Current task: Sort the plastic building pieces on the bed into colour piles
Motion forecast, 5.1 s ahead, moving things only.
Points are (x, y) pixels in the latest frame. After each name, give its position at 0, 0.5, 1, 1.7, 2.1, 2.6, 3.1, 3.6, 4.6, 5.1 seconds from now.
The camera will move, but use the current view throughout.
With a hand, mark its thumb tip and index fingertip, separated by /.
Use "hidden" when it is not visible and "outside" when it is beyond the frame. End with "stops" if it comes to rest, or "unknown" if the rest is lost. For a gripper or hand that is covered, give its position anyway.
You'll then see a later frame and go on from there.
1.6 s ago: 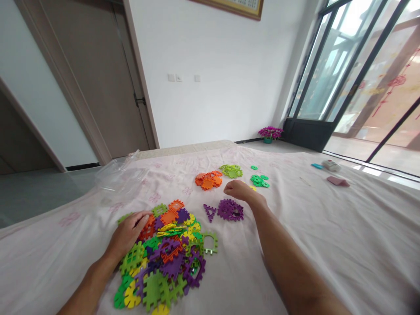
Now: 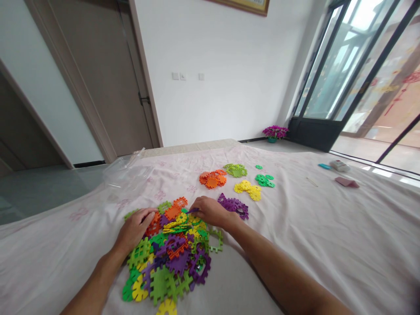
small solid purple piece: (195, 212) (217, 206) (217, 206) hidden hidden hidden hidden hidden hidden hidden
purple toothed piece: hidden (161, 249) (161, 249) (199, 218) (215, 205) (214, 203) (214, 203) hidden hidden hidden
small purple openwork piece: hidden hidden hidden (189, 248) (189, 248) (187, 247) (188, 243) (194, 223) hidden hidden
yellow snowflake disc: hidden hidden hidden hidden hidden hidden hidden hidden (192, 237) (206, 200)
right hand: (193, 215)/(191, 212) (216, 199)/(212, 196) (182, 243)/(174, 233) (191, 204)/(191, 209) (219, 197)/(217, 199) (188, 247)/(187, 232) (189, 245)/(185, 232) (196, 217)/(194, 214) (190, 237)/(195, 231) (214, 199)/(213, 199)

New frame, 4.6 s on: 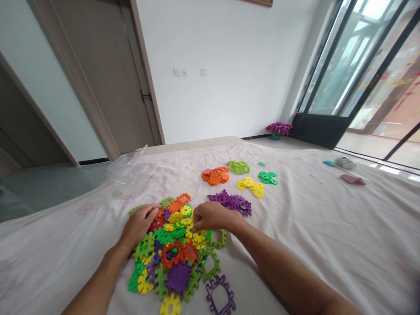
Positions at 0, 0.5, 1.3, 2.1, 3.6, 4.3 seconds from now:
yellow snowflake disc: (196, 233) (209, 196) hidden hidden hidden hidden
yellow snowflake disc: hidden (200, 233) (200, 233) (198, 225) (231, 191) hidden
right hand: (193, 233)/(198, 227) (217, 196)/(216, 196) (208, 224)/(204, 215) (199, 226)/(205, 223) (231, 189)/(227, 189) (221, 213)/(217, 210)

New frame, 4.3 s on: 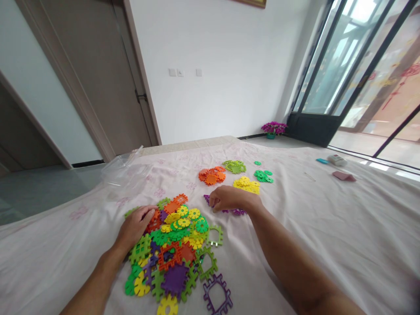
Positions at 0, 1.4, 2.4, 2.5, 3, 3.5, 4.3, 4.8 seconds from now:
solid purple square: (175, 280) (175, 280) (175, 280) (175, 280) (175, 280) (175, 280) (167, 259) (164, 253)
left hand: (154, 211)/(158, 209) (154, 210)/(158, 209) (154, 211)/(158, 209) (154, 211)/(158, 209) (165, 213)/(169, 208) (151, 211)/(154, 205) (218, 290)/(224, 258) (182, 221)/(186, 217)
right hand: (217, 212)/(213, 210) (211, 223)/(208, 221) (202, 209)/(200, 211) (200, 208)/(198, 210) (194, 212)/(195, 208) (243, 168)/(240, 167) (195, 206)/(194, 208) (193, 208)/(193, 206)

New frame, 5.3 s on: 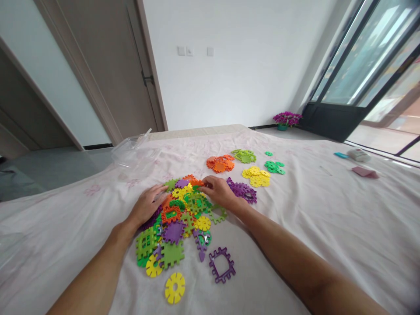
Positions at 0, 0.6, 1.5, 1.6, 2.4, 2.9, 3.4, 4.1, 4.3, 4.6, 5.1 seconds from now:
orange toothed piece: (196, 183) (224, 160) (224, 160) (224, 160) hidden hidden hidden hidden hidden hidden hidden
green snowflake disc: hidden hidden (196, 193) (207, 187) (265, 160) (270, 164) hidden hidden hidden hidden hidden
lime lattice piece: (197, 203) (197, 203) (197, 203) (197, 203) (197, 203) (197, 203) (205, 204) (247, 156) (246, 156) (246, 156) hidden
lime frame with round hole: (218, 214) (218, 214) (218, 214) (218, 214) (218, 214) (218, 214) (218, 214) (218, 214) (218, 214) (218, 214) (222, 205)
right hand: (200, 190)/(203, 189) (226, 166)/(225, 158) (200, 194)/(198, 195) (203, 187)/(202, 189) (267, 164)/(270, 160) (224, 175)/(221, 173) (205, 205)/(202, 198) (244, 160)/(247, 157) (236, 165)/(236, 161) (221, 200)/(214, 194) (221, 203)/(218, 198)

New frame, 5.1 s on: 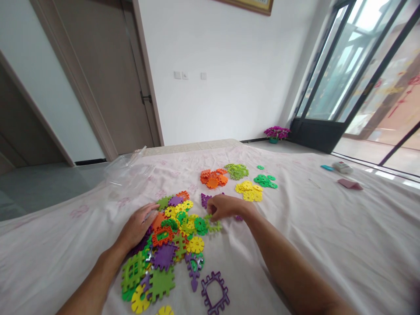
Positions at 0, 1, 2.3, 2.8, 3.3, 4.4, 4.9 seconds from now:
lime frame with round hole: (213, 224) (237, 171) hidden hidden hidden hidden hidden
green snowflake disc: (200, 225) (200, 225) (238, 181) (263, 178) (262, 179) hidden hidden
small lime square frame: hidden hidden (197, 212) (197, 212) (198, 211) (221, 183) (232, 171)
right hand: (214, 220)/(211, 215) (208, 205)/(204, 201) (241, 182)/(237, 178) (251, 179)/(249, 174) (204, 217)/(201, 208) unknown

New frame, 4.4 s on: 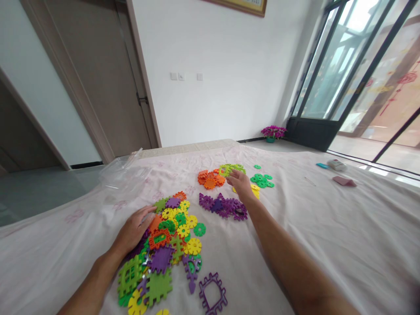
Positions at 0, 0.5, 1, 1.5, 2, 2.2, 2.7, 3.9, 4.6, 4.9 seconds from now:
small lime square frame: (218, 184) (228, 171) hidden hidden hidden hidden hidden hidden hidden hidden

